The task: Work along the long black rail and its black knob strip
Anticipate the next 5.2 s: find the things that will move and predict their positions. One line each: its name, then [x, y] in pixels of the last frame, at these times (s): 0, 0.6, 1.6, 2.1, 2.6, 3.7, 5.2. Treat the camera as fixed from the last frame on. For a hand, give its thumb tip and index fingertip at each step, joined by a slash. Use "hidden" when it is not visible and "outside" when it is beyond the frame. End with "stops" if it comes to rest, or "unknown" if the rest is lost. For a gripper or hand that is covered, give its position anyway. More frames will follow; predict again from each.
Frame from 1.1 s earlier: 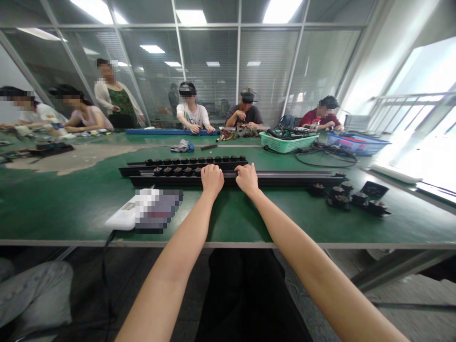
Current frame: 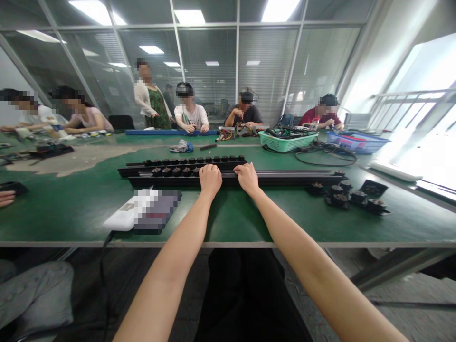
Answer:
right hand: [237, 170]/[232, 171] [240, 170]/[234, 171] [242, 171]/[236, 171] [244, 171]/[238, 172] [245, 172]/[239, 172] [242, 169]/[248, 170] [249, 169]/[253, 170]

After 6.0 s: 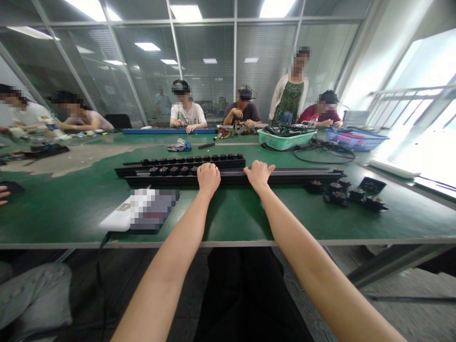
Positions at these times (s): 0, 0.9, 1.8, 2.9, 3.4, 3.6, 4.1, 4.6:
right hand: [249, 167]/[252, 169] [251, 169]/[255, 167] [253, 169]/[258, 171] [255, 168]/[258, 172] stops

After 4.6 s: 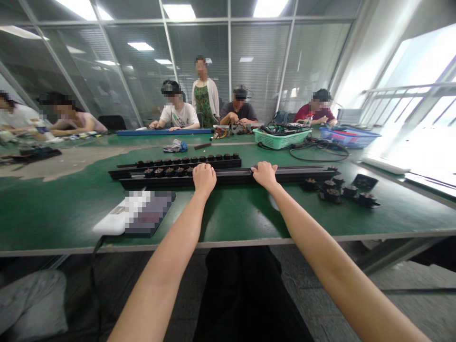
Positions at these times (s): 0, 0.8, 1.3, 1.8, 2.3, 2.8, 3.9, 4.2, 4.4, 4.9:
right hand: [254, 168]/[255, 171] [255, 168]/[257, 171] [257, 168]/[259, 172] [259, 168]/[261, 171] [256, 168]/[265, 166] [258, 167]/[263, 167] [260, 167]/[265, 166] stops

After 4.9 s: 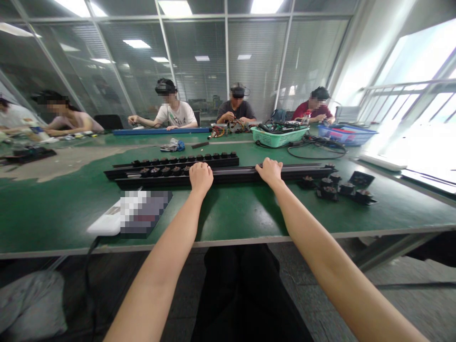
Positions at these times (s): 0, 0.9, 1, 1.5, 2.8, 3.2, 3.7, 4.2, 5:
right hand: [259, 165]/[264, 165] [260, 165]/[265, 165] [260, 165]/[265, 165] [262, 165]/[267, 166] [267, 165]/[272, 164] [268, 165]/[274, 164] [270, 165]/[276, 164] [272, 165]/[278, 164] [277, 165]/[280, 165]

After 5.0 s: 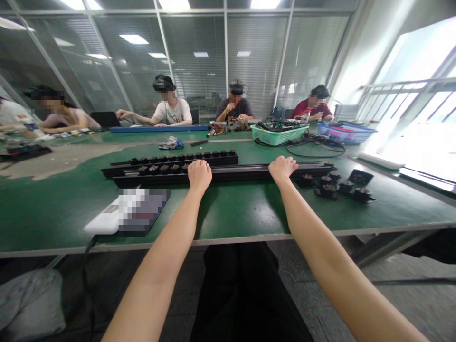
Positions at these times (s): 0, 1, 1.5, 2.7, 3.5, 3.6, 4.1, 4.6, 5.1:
right hand: [276, 163]/[280, 163] [282, 163]/[285, 162] [284, 163]/[286, 163] [281, 163]/[286, 165] [284, 160]/[288, 164] [284, 160]/[289, 164] [287, 159]/[291, 164] [292, 159]/[294, 166] [296, 160]/[298, 165]

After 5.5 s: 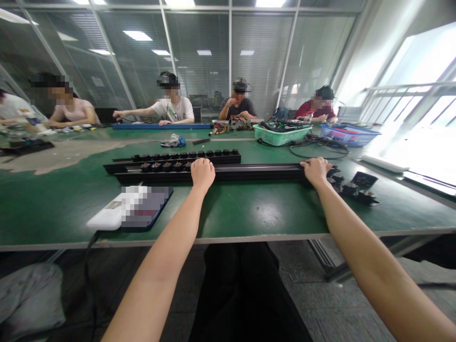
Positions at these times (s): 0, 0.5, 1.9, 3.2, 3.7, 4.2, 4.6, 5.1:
right hand: [302, 159]/[303, 165] [303, 159]/[306, 166] [306, 163]/[308, 166] [309, 162]/[312, 165] [311, 161]/[321, 163] [312, 161]/[316, 164] [315, 162]/[318, 164] [319, 163]/[324, 166]

